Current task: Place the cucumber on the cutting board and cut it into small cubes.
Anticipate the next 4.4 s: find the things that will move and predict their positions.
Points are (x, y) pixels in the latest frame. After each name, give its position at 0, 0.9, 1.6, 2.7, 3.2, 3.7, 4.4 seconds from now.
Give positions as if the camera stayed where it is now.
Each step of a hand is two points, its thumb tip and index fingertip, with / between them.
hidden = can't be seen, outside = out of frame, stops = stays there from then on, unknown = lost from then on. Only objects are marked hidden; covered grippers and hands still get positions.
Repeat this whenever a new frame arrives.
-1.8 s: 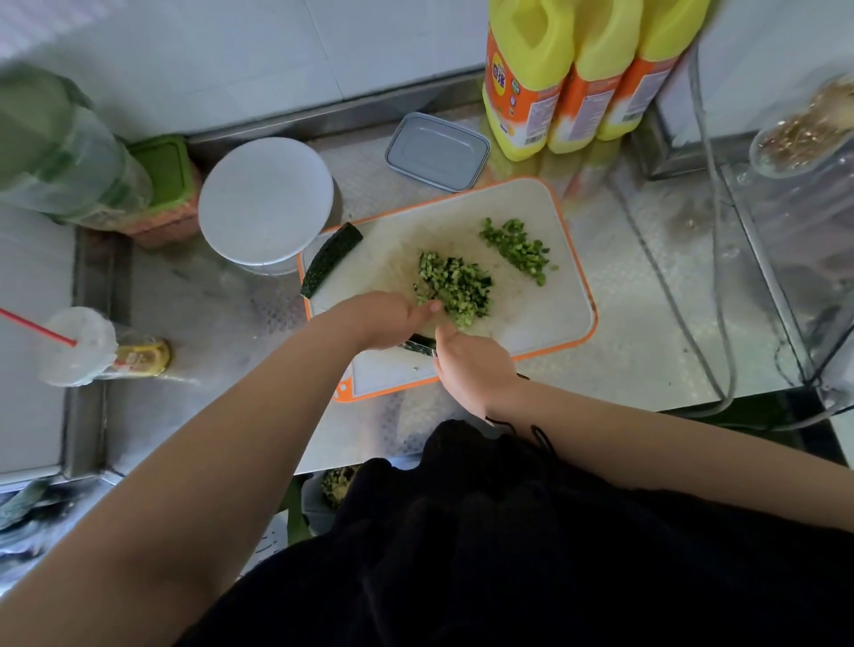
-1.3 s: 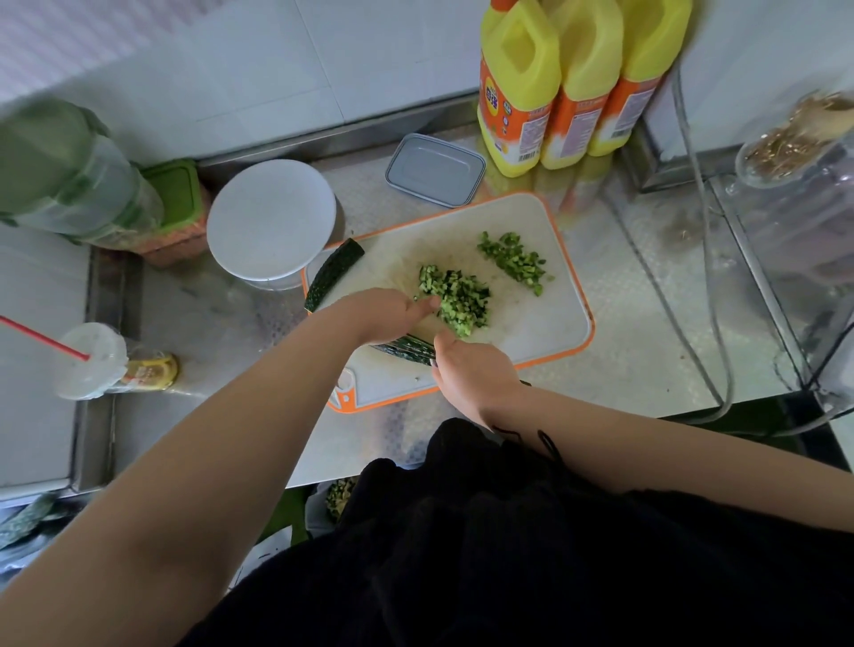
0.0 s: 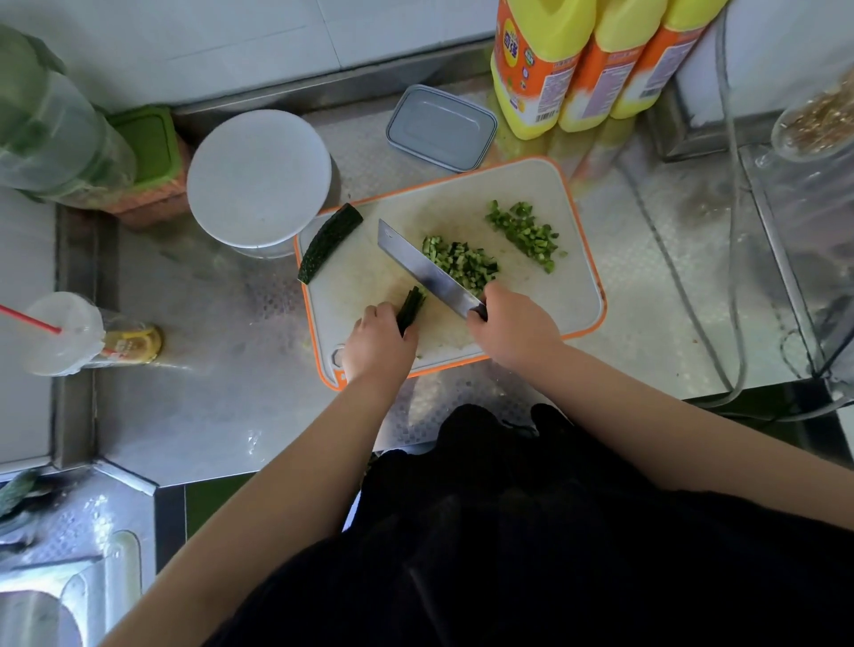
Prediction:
steel cleaver knife: (430, 272) (420, 296) (420, 286) (417, 296) (409, 302) (414, 298) (416, 298)
bundle of cucumber strips: (407, 312) (411, 306) (407, 315) (414, 322) (413, 320) (411, 326) (410, 332)
left hand: (406, 320)/(391, 316) (414, 319)/(408, 317) (414, 321)/(403, 315) (419, 328)/(412, 326) (416, 331)/(412, 327) (414, 334)/(408, 330) (415, 331)/(409, 334)
right hand: (474, 306)/(489, 311) (480, 327)/(480, 324) (465, 313)/(480, 325) (460, 323)/(474, 334) (482, 338)/(470, 341) (459, 322)/(472, 330) (457, 328)/(468, 333)

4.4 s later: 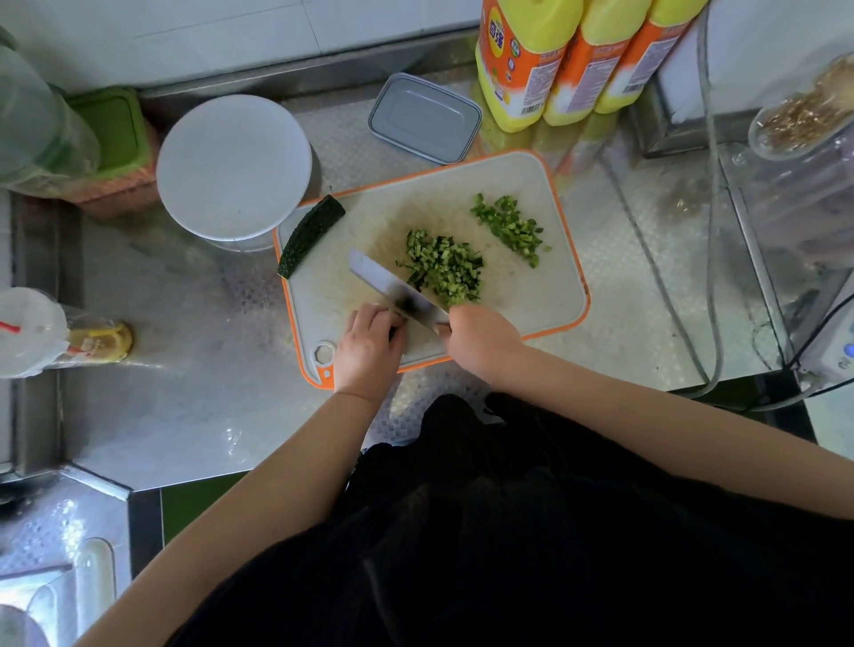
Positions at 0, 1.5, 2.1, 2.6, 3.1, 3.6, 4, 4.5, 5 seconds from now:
steel cleaver knife: (402, 293) (386, 312) (397, 300) (382, 312) (378, 312) (377, 323) (376, 325) (377, 314) (365, 328)
bundle of cucumber strips: (395, 328) (392, 331) (394, 335) (389, 337) (388, 342) stops
left hand: (400, 326)/(395, 329) (395, 339)/(389, 342) (397, 337)/(393, 340) (393, 343)/(389, 347) (393, 343)/(391, 347) (389, 349)/(383, 354) (388, 351)/(386, 354) stops
right hand: (443, 324)/(454, 328) (441, 340)/(445, 345) (435, 336)/(447, 343) (433, 340)/(440, 346) (432, 343)/(439, 351) (435, 351)/(439, 354) (437, 359)/(438, 362) (423, 339)/(438, 342) (428, 357)/(429, 361)

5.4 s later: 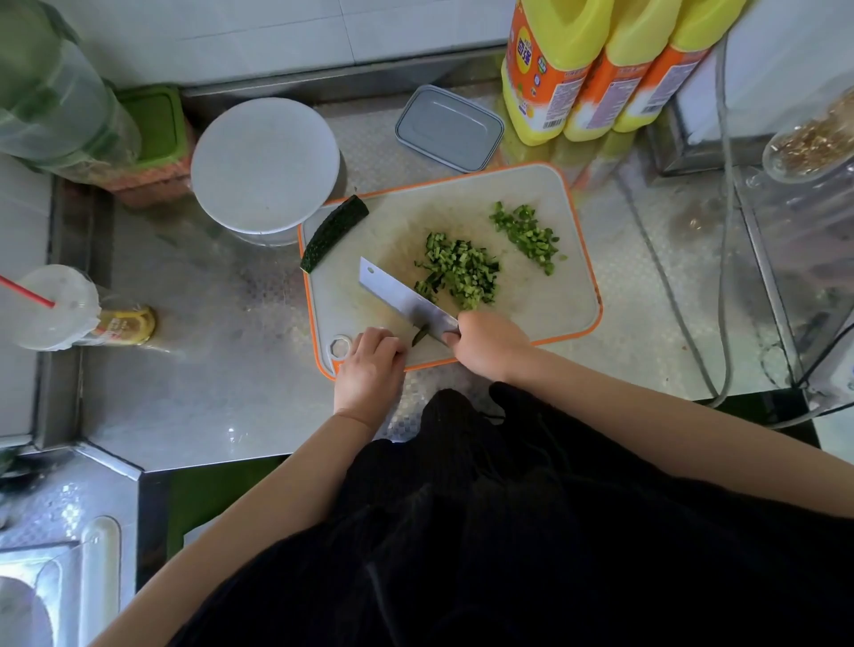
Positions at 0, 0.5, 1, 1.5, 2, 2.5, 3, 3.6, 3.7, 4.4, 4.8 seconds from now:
steel cleaver knife: (410, 300) (395, 304) (408, 292) (409, 294) (400, 307) (405, 299) (396, 309) (395, 311) (395, 313) (395, 311) (384, 319)
bundle of cucumber strips: (396, 348) (389, 351) (408, 330) (415, 332) (413, 333) (416, 329) (411, 331) (404, 338) stops
left hand: (402, 353)/(399, 355) (395, 356)/(386, 349) (414, 328)/(408, 326) (418, 347)/(412, 336) (415, 342)/(411, 340) (416, 338)/(409, 340) (410, 338)/(408, 341) (406, 341)/(398, 340) (405, 342)/(398, 341) (400, 347)/(393, 348) (397, 346)/(396, 349)
right hand: (447, 332)/(462, 338) (441, 327)/(450, 333) (449, 318)/(461, 327) (454, 323)/(467, 332) (462, 345)/(460, 351) (449, 327)/(461, 335) (452, 347)/(452, 353) (448, 345)/(452, 348) (452, 350)/(452, 351) (438, 336)/(452, 346) (448, 351)/(445, 357)

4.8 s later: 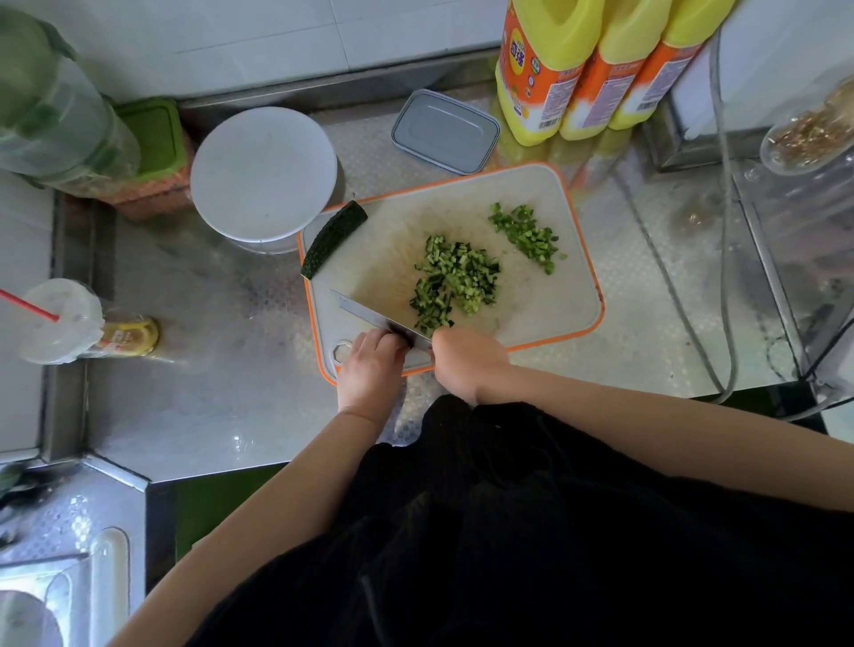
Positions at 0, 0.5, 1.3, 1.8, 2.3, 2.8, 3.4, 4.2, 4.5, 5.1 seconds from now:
steel cleaver knife: (386, 323) (388, 318) (437, 261) (464, 257) (445, 287) (441, 291) (478, 252) (472, 306) (518, 314) (545, 294)
large pile of diced cucumber: (455, 279) (455, 279) (455, 279) (455, 279) (471, 290) (478, 273) (510, 299) stops
left hand: (400, 349)/(398, 352) (395, 355)/(396, 354) (409, 351)/(426, 314) (421, 303)/(426, 273) (354, 320)/(367, 272) (346, 313)/(362, 290) (375, 304)/(377, 274) (507, 311)/(513, 281) (485, 287)/(485, 259) (464, 250)/(457, 244)
right hand: (451, 353)/(448, 359) (434, 342)/(449, 349) (446, 314)/(461, 345) (485, 306)/(511, 323) (477, 313)/(509, 334) (475, 311)/(495, 329) (495, 280)/(522, 310) (514, 337)/(534, 323) (540, 343)/(561, 339) (579, 345)/(598, 348)

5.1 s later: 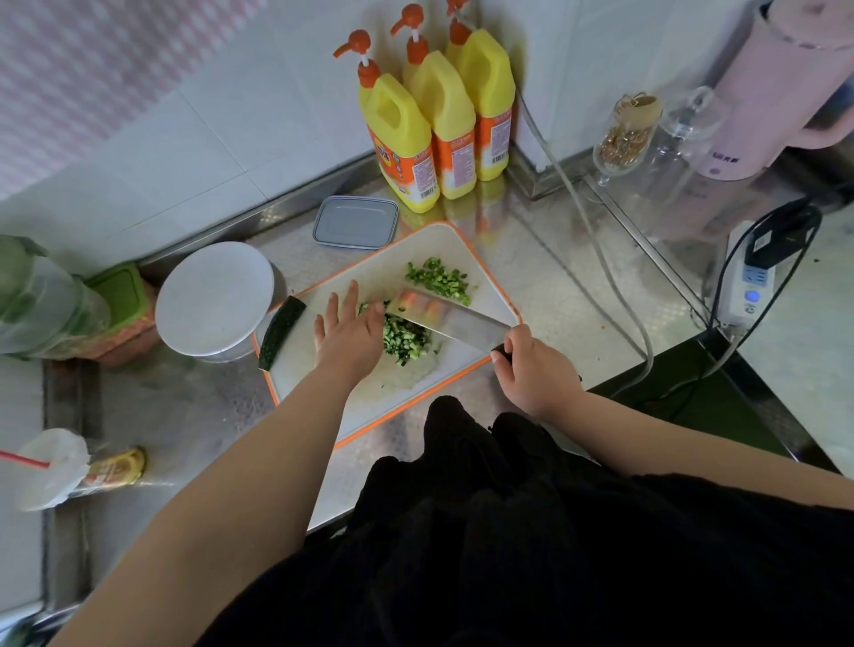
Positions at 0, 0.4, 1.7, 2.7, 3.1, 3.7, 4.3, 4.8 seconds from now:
steel cleaver knife: (454, 320) (440, 313) (384, 334) (393, 308) (397, 329) (440, 315) (405, 294) (355, 317)
dark green cucumber section: (279, 331) (279, 331) (276, 319) (332, 380) (321, 366) (321, 366) (321, 366) (333, 374)
large pile of diced cucumber: (404, 336) (404, 336) (387, 312) (398, 305) stops
left hand: (377, 306)/(378, 303) (358, 332)/(373, 282) (295, 341)/(264, 320) (335, 404)/(322, 371) (424, 337)/(426, 304) (384, 293)/(382, 283) (364, 298)/(366, 282) (351, 392)/(366, 367)
right hand: (496, 353)/(512, 351) (488, 342)/(491, 331) (422, 345)/(442, 354) (431, 313)/(449, 323) (435, 341)/(452, 324) (482, 352)/(499, 337) (451, 322)/(462, 313) (394, 340)/(413, 347)

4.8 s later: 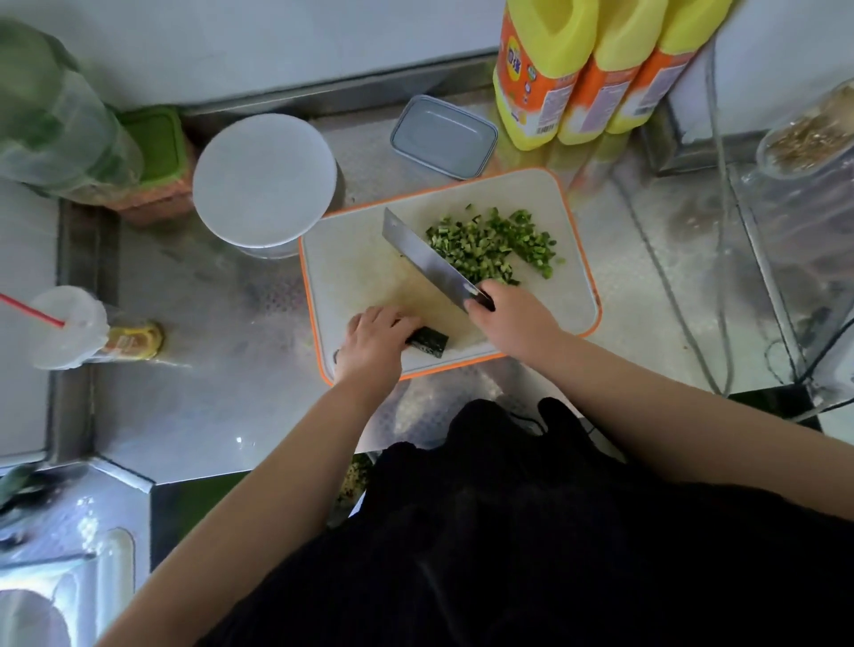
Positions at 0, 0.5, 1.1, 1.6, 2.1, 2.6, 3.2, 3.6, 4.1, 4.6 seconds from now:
steel cleaver knife: (431, 261) (416, 289) (417, 295) (416, 292) (418, 294) (414, 297) (404, 287) (420, 307) (427, 290) (412, 298)
dark green cucumber section: (414, 335) (394, 311) stops
left hand: (397, 338)/(419, 315) (423, 314)/(404, 309) (415, 321)/(384, 300) (412, 321)/(380, 303) (413, 324)/(379, 294) (412, 326)/(380, 294) (415, 326)/(385, 292) (413, 326)/(381, 294) (410, 325)/(388, 290) (410, 325)/(381, 297)
right hand: (467, 300)/(488, 315) (448, 326)/(464, 346) (456, 337)/(459, 342) (457, 337)/(460, 350) (459, 339)/(463, 347) (455, 339)/(462, 352) (447, 333)/(449, 338) (470, 355)/(464, 351) (464, 333)/(464, 331) (451, 339)/(463, 353)

